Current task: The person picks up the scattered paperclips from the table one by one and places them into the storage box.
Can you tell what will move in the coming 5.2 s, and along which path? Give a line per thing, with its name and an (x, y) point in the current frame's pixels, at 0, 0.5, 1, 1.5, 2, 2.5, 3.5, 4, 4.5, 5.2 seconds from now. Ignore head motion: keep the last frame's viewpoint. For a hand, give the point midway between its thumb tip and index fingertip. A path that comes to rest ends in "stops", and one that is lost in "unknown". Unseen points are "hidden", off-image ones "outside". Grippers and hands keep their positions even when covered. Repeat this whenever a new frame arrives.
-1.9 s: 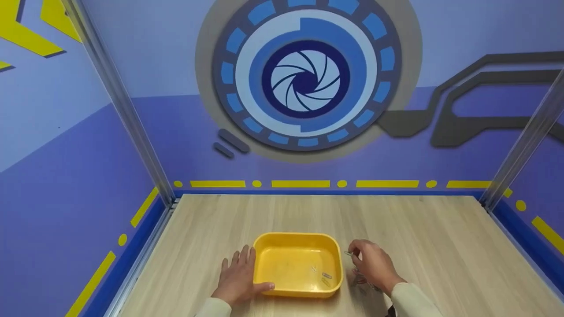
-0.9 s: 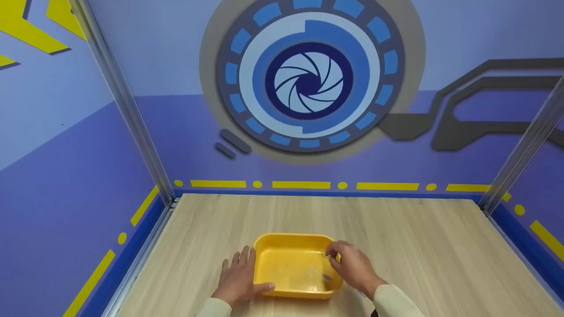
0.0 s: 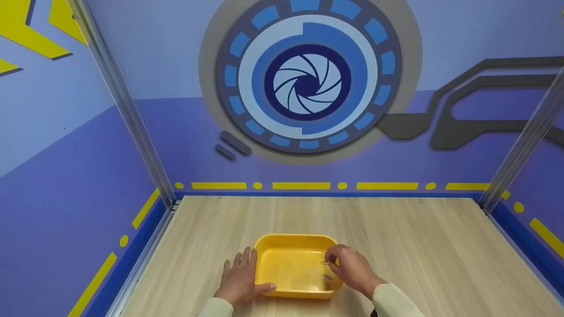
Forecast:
right hand: (331, 266) (330, 267) (328, 267) (328, 262) (340, 260) (358, 271) (376, 284) (374, 283) (375, 285) (380, 281)

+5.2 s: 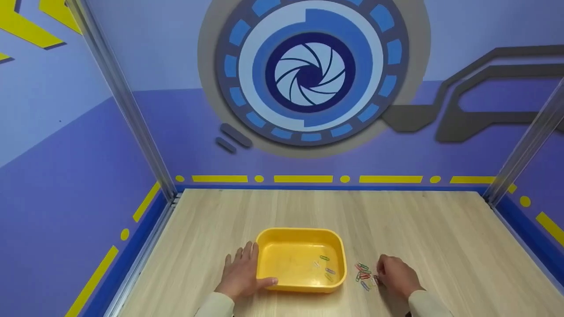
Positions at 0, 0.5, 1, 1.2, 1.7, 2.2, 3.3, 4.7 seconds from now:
pale paperclip: hidden hidden hidden hidden hidden (378, 266) (350, 256) (320, 264)
right hand: (382, 275) (393, 279) (394, 278) (396, 279) (395, 279) (381, 272) (353, 258) (325, 265)

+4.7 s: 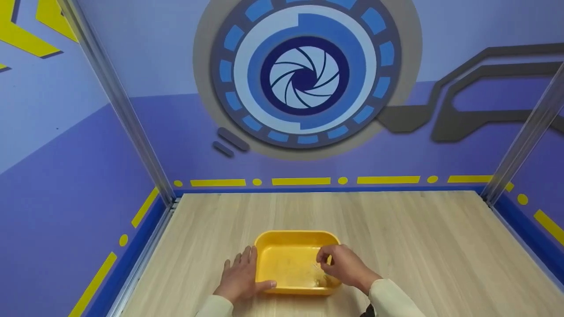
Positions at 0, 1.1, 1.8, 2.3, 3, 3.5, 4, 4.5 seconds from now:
pale paperclip: (318, 266) (318, 284) stops

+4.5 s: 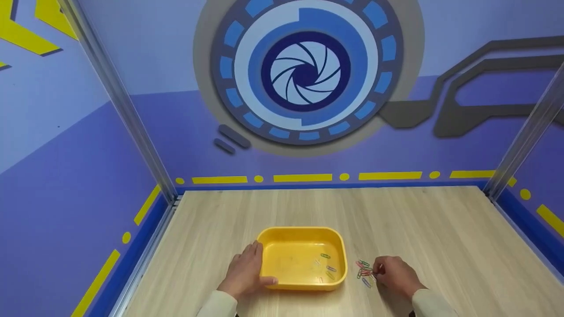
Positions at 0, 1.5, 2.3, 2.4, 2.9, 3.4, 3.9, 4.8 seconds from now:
dark brown paperclip: (375, 273) (362, 260) (348, 256) (345, 254) (335, 256) (330, 255) (322, 255) (311, 280)
right hand: (379, 278) (366, 261) (350, 258) (348, 258) (339, 258) (333, 260) (325, 258) (323, 258)

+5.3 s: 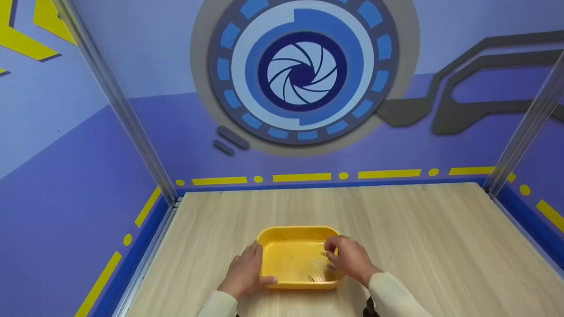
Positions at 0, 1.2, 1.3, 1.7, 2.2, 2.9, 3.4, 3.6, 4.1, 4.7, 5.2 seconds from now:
right hand: (329, 255) (352, 256) (354, 257) (360, 260) (362, 265) (364, 273) (364, 275) (364, 275) (364, 271) (364, 268) (363, 264)

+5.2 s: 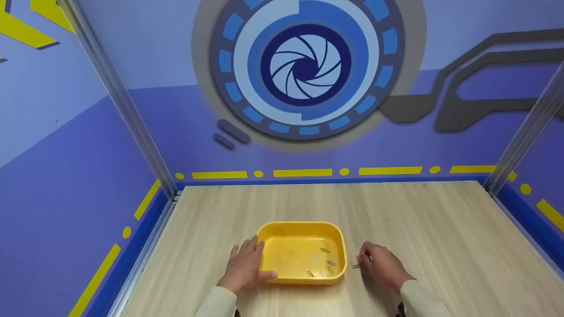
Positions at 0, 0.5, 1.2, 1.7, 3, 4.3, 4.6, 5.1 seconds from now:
red paperclip: (360, 262) (357, 258) (349, 250) (342, 248) (324, 250) (315, 271) stops
right hand: (362, 260) (362, 262) (353, 255) (346, 252) (329, 254) (328, 253) (340, 250) (360, 255)

